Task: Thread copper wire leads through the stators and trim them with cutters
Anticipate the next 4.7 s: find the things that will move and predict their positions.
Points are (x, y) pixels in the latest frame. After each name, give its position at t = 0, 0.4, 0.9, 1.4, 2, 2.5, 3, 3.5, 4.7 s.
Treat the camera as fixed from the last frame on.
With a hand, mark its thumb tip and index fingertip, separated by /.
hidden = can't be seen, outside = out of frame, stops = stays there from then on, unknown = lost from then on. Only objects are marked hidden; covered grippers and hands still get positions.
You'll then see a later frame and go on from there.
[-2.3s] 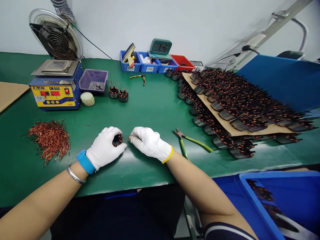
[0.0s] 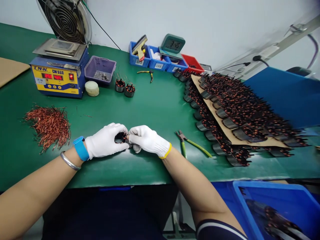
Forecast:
black stator with copper windings: (121, 138) (121, 138) (123, 137) (135, 138) (132, 132) (126, 142) stops
left hand: (128, 144)/(127, 137) (128, 144)/(127, 137) (118, 113)/(124, 122) (127, 148)/(133, 129) (124, 148)/(130, 134) (134, 139)/(130, 139) (121, 124)/(123, 117) (130, 151)/(119, 108) (133, 150)/(129, 116)
right hand: (129, 137)/(131, 143) (125, 139)/(131, 145) (133, 138)/(133, 144) (141, 137)/(140, 141) (141, 138)/(141, 143) (138, 141)/(140, 148) (136, 141)/(137, 147) (132, 145)/(135, 140) (139, 126)/(133, 112)

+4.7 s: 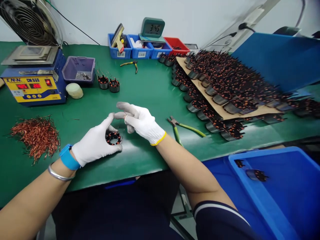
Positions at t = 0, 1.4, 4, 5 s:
left hand: (123, 145)/(115, 112) (109, 117)/(105, 125) (112, 136)/(110, 143) (110, 144)/(101, 109)
right hand: (124, 120)/(118, 107) (118, 139)/(115, 137) (128, 136)/(125, 137) (125, 132)/(123, 135)

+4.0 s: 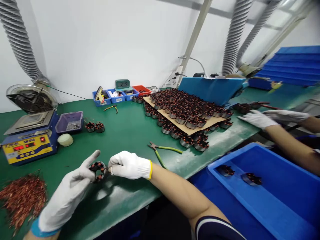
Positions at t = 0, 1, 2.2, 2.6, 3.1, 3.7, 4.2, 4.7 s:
black stator with copper windings: (98, 171) (100, 176) (99, 176) (99, 178) (96, 176) (96, 174) (99, 176) (100, 169)
left hand: (95, 175)/(96, 183) (95, 184)/(86, 155) (104, 182)/(101, 172) (103, 183)/(101, 174) (101, 178)/(93, 174) (102, 178)/(95, 171) (104, 182)/(99, 173) (103, 179)/(104, 159)
right hand: (111, 172)/(110, 173) (109, 168)/(108, 172) (109, 178)/(112, 180) (110, 172)/(110, 170) (108, 174)/(111, 176) (105, 173)/(103, 171) (109, 172)/(110, 171) (112, 167)/(111, 169)

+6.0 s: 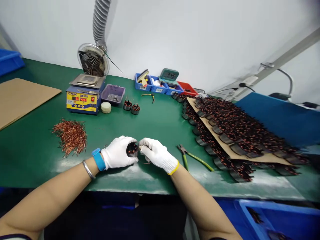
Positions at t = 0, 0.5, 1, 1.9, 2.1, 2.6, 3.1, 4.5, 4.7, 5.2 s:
black stator with copper windings: (132, 149) (130, 149) (128, 150) (129, 150) (127, 148) (127, 149) (127, 149) (136, 143) (134, 143) (129, 147)
left hand: (136, 158)/(136, 143) (132, 156)/(134, 144) (133, 157)/(130, 133) (133, 155)/(132, 146) (132, 155)/(127, 145) (133, 154)/(124, 147) (125, 160)/(124, 139) (117, 124)/(111, 129) (140, 147)/(138, 125) (132, 150)/(132, 143)
right hand: (141, 148)/(139, 150) (139, 150)/(137, 147) (146, 173)/(142, 166) (139, 151)/(138, 151) (150, 142)/(148, 140) (158, 141)/(155, 141) (140, 150)/(136, 138) (134, 149)/(133, 136) (132, 151)/(132, 134) (153, 139)/(149, 138)

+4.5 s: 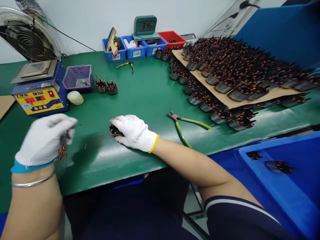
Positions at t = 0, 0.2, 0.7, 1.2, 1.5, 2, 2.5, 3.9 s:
black stator with copper windings: (116, 130) (114, 131) (109, 138) (103, 135) (103, 134) (105, 133) (106, 134) (103, 141)
green-handled cutters: (183, 124) (183, 124) (183, 124) (182, 124) (177, 129) (160, 120) (127, 150) (141, 145)
left hand: (78, 119)/(73, 128) (114, 135)/(101, 111) (113, 140)/(112, 131) (108, 134)/(109, 137) (110, 133)/(110, 136) (108, 131)/(109, 131) (107, 131)/(109, 132) (109, 141)/(107, 126)
right hand: (116, 137)/(112, 123) (115, 140)/(109, 121) (133, 119)/(131, 119) (182, 141)/(191, 117) (184, 140)/(183, 126) (167, 127)/(167, 118) (127, 163)/(126, 156) (145, 150)/(136, 150)

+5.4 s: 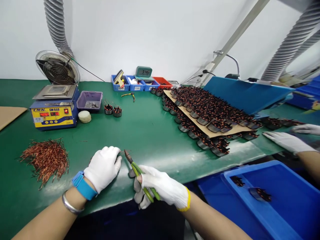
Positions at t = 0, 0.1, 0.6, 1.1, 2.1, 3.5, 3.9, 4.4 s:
black stator with copper windings: hidden hidden hidden (109, 156) (119, 146) (155, 102) stops
green-handled cutters: (138, 173) (138, 172) (138, 173) (138, 169) (146, 173) (143, 170) (204, 170) (211, 161)
left hand: (119, 156)/(119, 155) (119, 157)/(119, 155) (119, 157)/(119, 155) (118, 153)/(114, 139) (104, 132)/(98, 127) (114, 139)/(104, 130) (169, 186)/(168, 160) (190, 145)/(173, 127)
right hand: (135, 181)/(134, 177) (136, 182)/(134, 177) (136, 183)/(135, 178) (138, 182)/(136, 178) (113, 159)/(118, 152) (148, 162)/(145, 155) (200, 159)/(202, 157) (206, 155)/(209, 154)

